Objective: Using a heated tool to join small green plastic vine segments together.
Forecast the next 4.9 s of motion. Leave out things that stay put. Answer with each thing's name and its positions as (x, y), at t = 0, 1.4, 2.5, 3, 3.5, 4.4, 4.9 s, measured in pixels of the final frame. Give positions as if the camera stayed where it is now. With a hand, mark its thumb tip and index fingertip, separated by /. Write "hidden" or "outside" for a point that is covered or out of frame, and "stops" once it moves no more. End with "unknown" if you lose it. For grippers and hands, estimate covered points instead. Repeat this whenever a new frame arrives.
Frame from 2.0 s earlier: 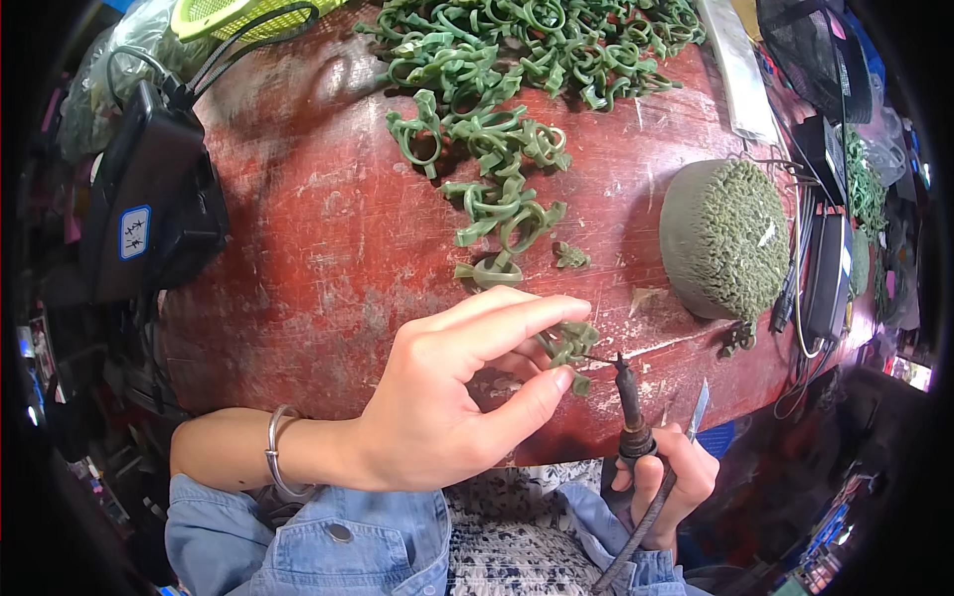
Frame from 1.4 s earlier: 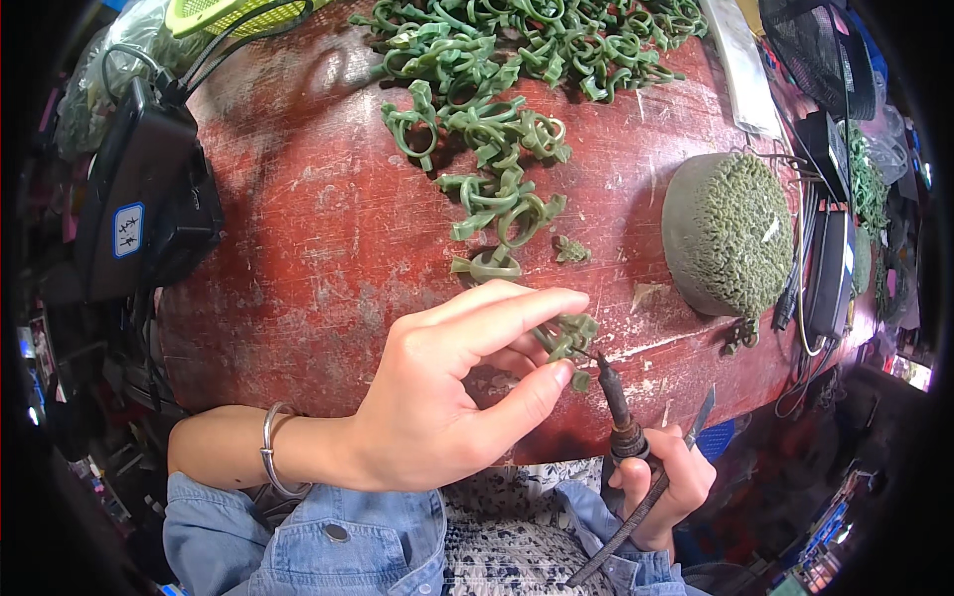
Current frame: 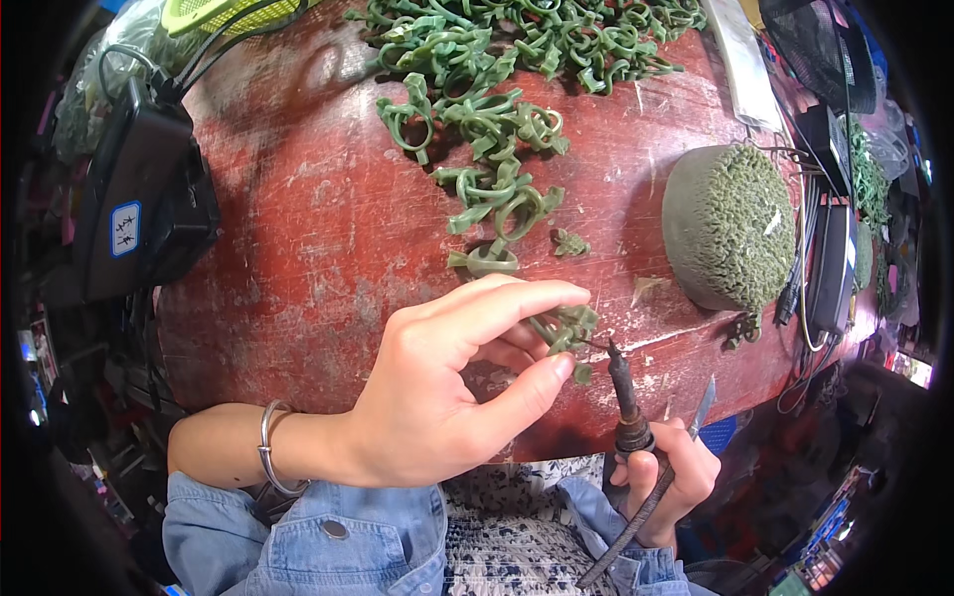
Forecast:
small green plastic vine segment: (568, 332) (569, 332) (555, 353) stops
black soldering iron: hidden (642, 419) (621, 436) stops
left hand: (550, 365)/(572, 296) (546, 362)/(568, 297) (509, 364)/(583, 304) stops

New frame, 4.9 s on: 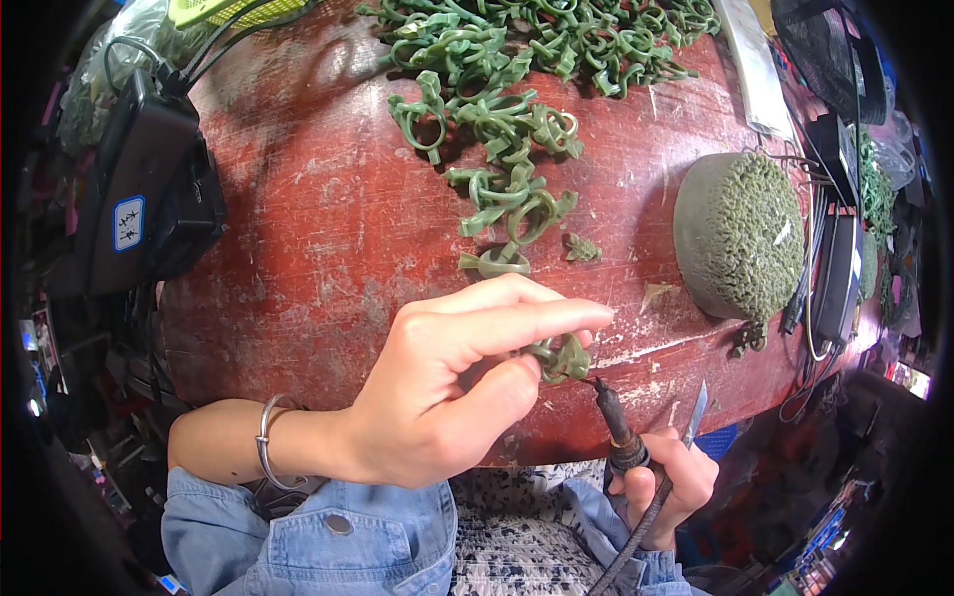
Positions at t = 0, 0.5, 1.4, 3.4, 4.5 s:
small green plastic vine segment: (562, 358) (563, 355) (566, 357) (594, 372) (593, 369)
black soldering iron: (622, 440) (623, 440) (667, 437) (641, 431) (662, 436)
left hand: (515, 374)/(588, 314) (516, 374)/(587, 310) (539, 374)/(593, 308) (562, 391)/(600, 327) (559, 398)/(590, 328)
right hand: (608, 472)/(629, 446) (606, 473)/(630, 445) (668, 469)/(637, 449) (623, 464)/(635, 443) (663, 464)/(636, 446)

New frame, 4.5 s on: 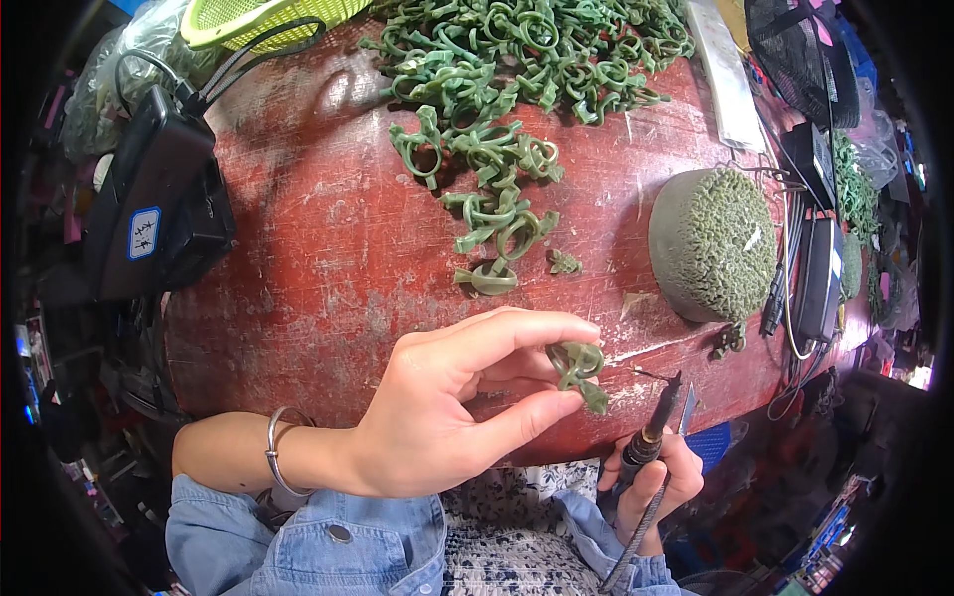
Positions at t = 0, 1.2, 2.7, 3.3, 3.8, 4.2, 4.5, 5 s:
small green plastic vine segment: (578, 370) (586, 394) (590, 483) (575, 442) (569, 448) (571, 453) stops
black soldering iron: (650, 435) (662, 441) (704, 443) (707, 408) (760, 524) (755, 524) (751, 513) (758, 545)
thin metal scalpel: (659, 495) (658, 522) (659, 524) (700, 462) (694, 540) (690, 542) (688, 541) (684, 556)
left hand: (548, 397)/(574, 333) (553, 430)/(590, 351) (571, 501)/(649, 450) (584, 492)/(567, 432) (579, 469)/(561, 438) (576, 475)/(553, 451) (574, 467)/(552, 444) (570, 474)/(550, 449)
right hand: (652, 460)/(626, 447) (666, 485)/(615, 448) (607, 469)/(617, 460) (648, 425)/(626, 404) (661, 546)/(616, 464) (653, 540)/(606, 469) (648, 525)/(615, 451) (655, 571)/(598, 470)

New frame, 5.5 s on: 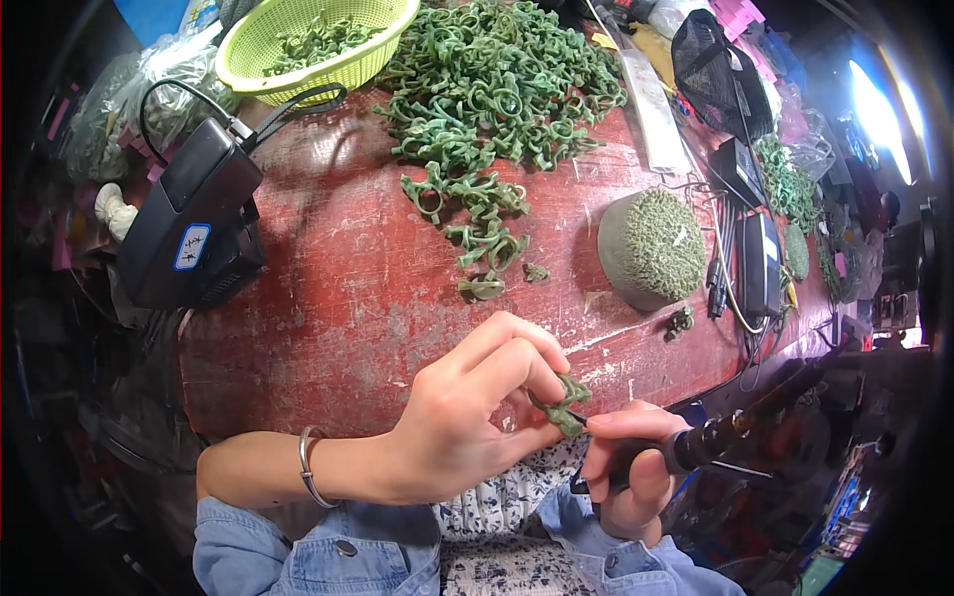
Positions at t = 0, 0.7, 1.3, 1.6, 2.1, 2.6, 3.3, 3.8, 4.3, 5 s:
small green plastic vine segment: (565, 404) (557, 406) (580, 388) (581, 389) (564, 373) (553, 364) (550, 348) (551, 348) (552, 348) hidden
black soldering iron: (727, 428) (661, 386) (650, 407) (702, 387) (661, 358) (658, 348) (605, 413) stops
thin metal scalpel: (678, 454) (654, 450) (646, 467) (677, 453) (658, 429) (659, 423) (626, 470) stops
left hand: (567, 423)/(555, 395) (554, 417)/(555, 387) (571, 419)/(589, 357) (574, 419)/(599, 358) (549, 381)/(571, 352) (543, 371)/(565, 350) (535, 361)/(559, 333) unknown
right hand: (656, 461)/(593, 416) (577, 426)/(588, 396) (563, 442)/(583, 413) (663, 422)/(642, 379) (635, 387)/(654, 387) (637, 381)/(656, 380) (593, 437)/(605, 430) (578, 445)/(601, 430) stops

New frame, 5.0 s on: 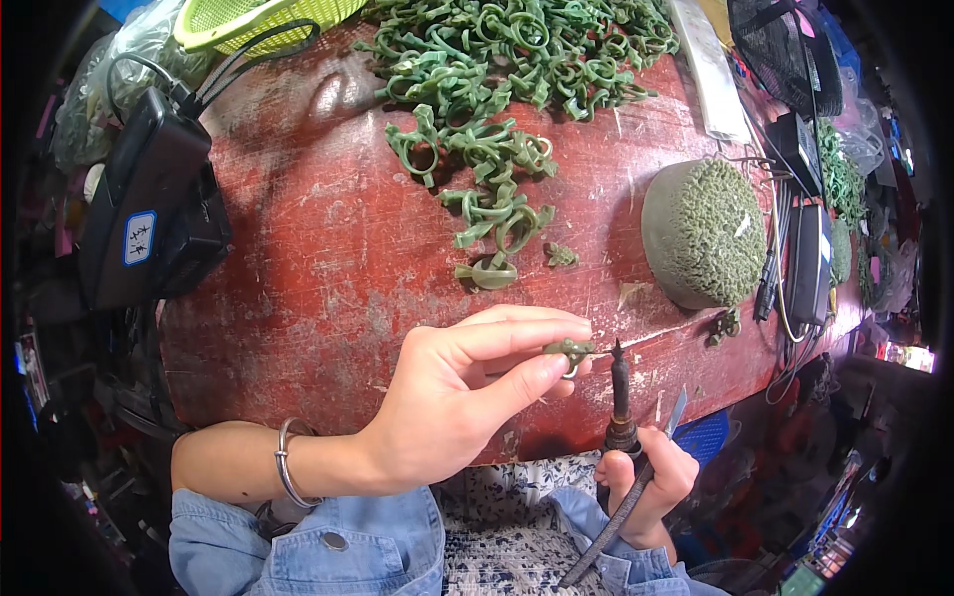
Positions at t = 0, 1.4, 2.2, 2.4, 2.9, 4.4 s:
small green plastic vine segment: hidden (569, 354) (573, 358) (572, 357) (569, 356) (541, 380)
black soldering iron: (620, 417) (620, 418) (619, 419) (617, 418) (622, 419) (681, 356)
thin metal scalpel: (635, 490) (633, 489) (631, 490) (630, 490) (633, 489) (669, 444)
right hand: (587, 457)/(618, 435) (584, 455)/(621, 435) (583, 455)/(623, 432) (582, 454)/(621, 432) (584, 459)/(619, 437) (648, 389)/(680, 391)

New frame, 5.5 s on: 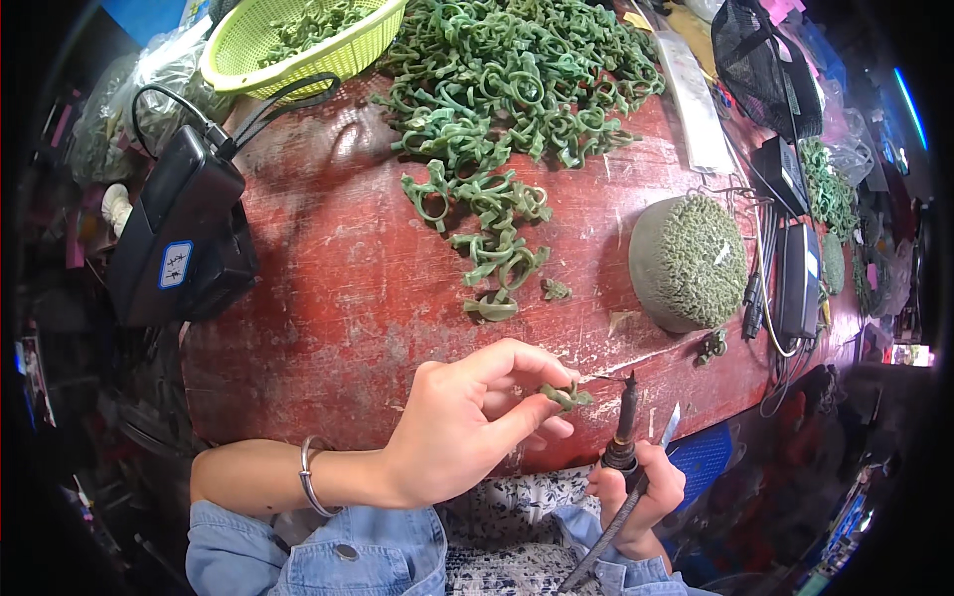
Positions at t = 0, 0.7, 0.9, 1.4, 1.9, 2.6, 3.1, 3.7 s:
left hand: (542, 402)/(557, 372) (558, 422)/(555, 396) (563, 417)/(561, 401) (561, 405)/(570, 386) (561, 407)/(573, 385) (563, 404)/(576, 380) unknown

